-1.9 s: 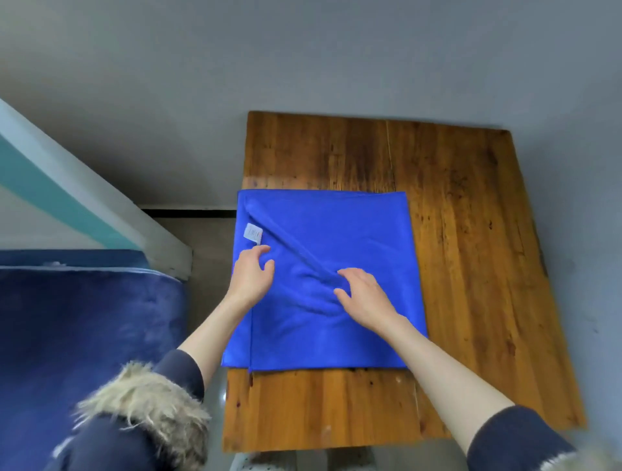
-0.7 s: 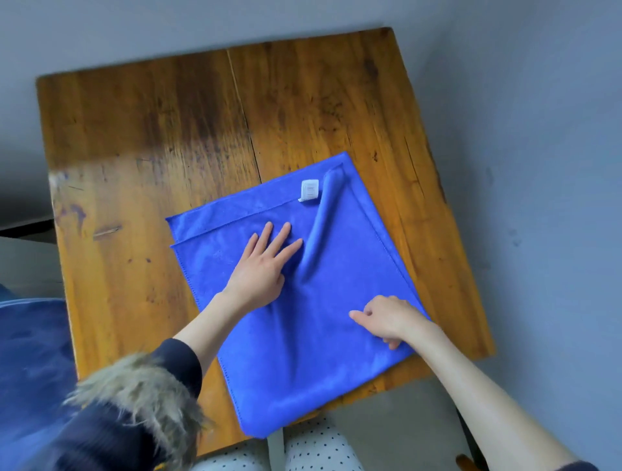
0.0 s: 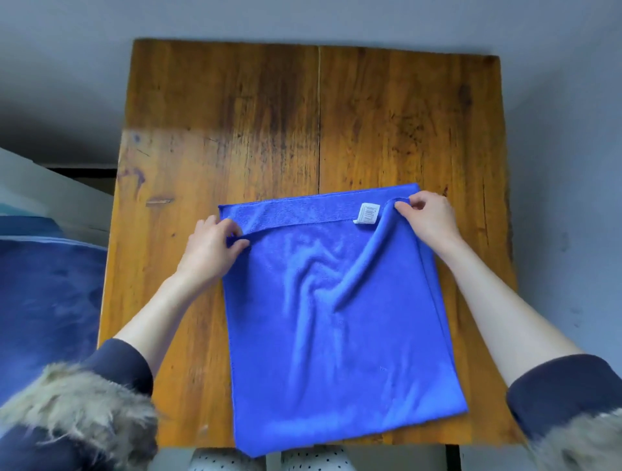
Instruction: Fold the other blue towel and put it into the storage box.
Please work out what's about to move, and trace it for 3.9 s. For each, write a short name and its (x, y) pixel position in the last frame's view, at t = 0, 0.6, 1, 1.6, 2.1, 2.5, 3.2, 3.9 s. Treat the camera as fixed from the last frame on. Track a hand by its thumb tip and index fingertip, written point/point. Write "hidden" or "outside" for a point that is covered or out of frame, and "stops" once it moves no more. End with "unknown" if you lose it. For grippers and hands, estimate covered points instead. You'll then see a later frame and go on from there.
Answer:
blue towel: (335, 316) (336, 308) (338, 306) (334, 308) (252, 272) hidden (139, 236) (248, 251)
left hand: (245, 239)/(237, 236) (237, 201)/(235, 206) (236, 205)/(233, 203) (219, 199)/(219, 211) (18, 90)/(39, 109) unknown
right hand: (398, 202)/(402, 206) (432, 181)/(428, 184) (411, 182)/(410, 181) (429, 185)/(421, 187) (589, 95)/(555, 98) unknown

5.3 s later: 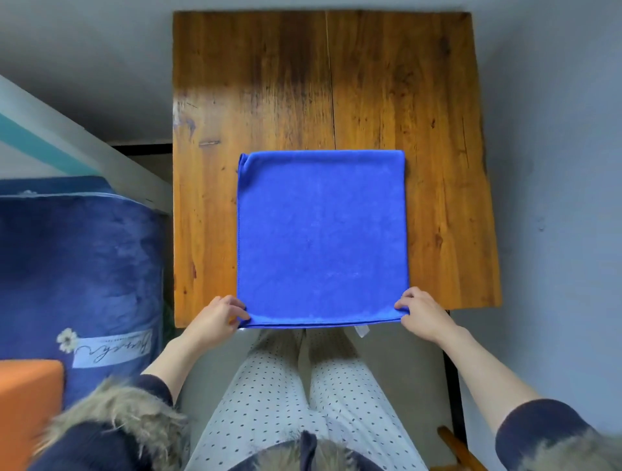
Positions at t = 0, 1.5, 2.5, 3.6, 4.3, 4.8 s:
blue towel: (323, 237) (320, 235) (323, 239) (323, 208) (322, 193) (320, 189)
left hand: (238, 317)/(250, 315) (246, 235)/(237, 227) (253, 327)/(254, 313) (219, 189)/(224, 180) (238, 152)/(238, 146) (304, 194)/(303, 174)
right hand: (409, 313)/(395, 307) (342, 234)/(349, 209) (400, 317)/(399, 300) (423, 186)/(419, 183) (402, 149)/(399, 149) (337, 189)/(338, 175)

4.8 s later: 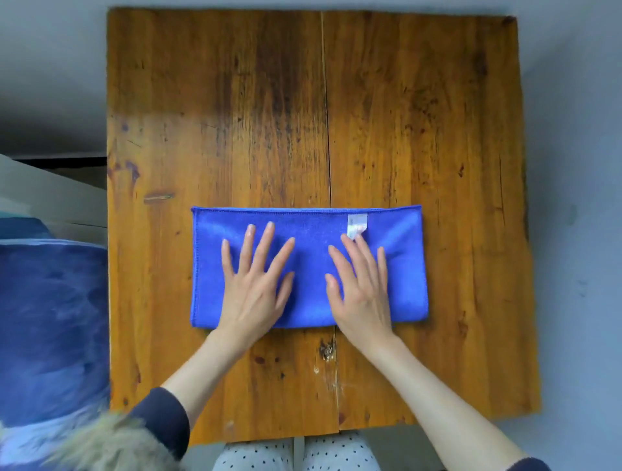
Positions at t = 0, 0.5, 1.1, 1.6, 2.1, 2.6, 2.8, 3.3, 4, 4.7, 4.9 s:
blue towel: (309, 266) (310, 266) (312, 264) (306, 232) (356, 235) (363, 225) (369, 229) (372, 229) (370, 230) (364, 229) (364, 230)
left hand: (287, 272)/(286, 241) (239, 248)/(230, 215) (200, 255)/(197, 263) (195, 211)/(190, 206) (315, 199)/(312, 190) (395, 212)/(394, 203) (413, 220)/(410, 213) (362, 234)/(360, 209) (370, 211)/(365, 182) (310, 217)/(305, 221) (322, 222)/(319, 231)
right hand: (332, 272)/(334, 247) (376, 248)/(387, 217) (313, 278)/(318, 245) (307, 239)/(311, 201) (384, 255)/(375, 244) (426, 253)/(410, 250) (433, 249)/(422, 267) (416, 236)/(415, 241) (389, 211)/(398, 177) (414, 217)/(411, 223) (408, 219)/(406, 234)

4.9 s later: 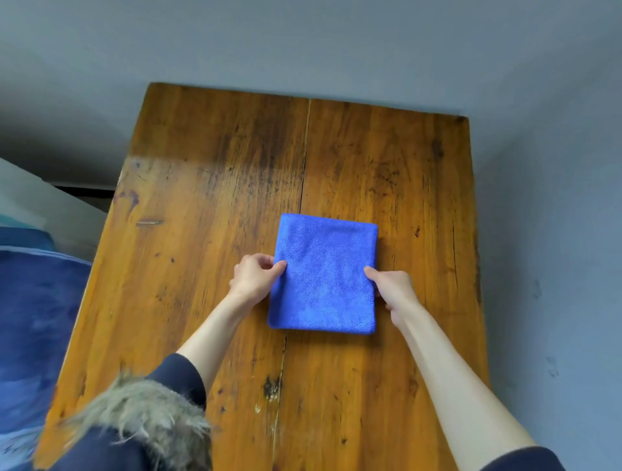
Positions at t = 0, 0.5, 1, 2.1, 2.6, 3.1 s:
blue towel: (324, 273) (260, 331) outside outside outside outside
left hand: (285, 260)/(282, 268) (210, 327)/(207, 334) outside outside outside outside
right hand: (365, 267)/(363, 281) (302, 316)/(297, 314) outside outside outside outside

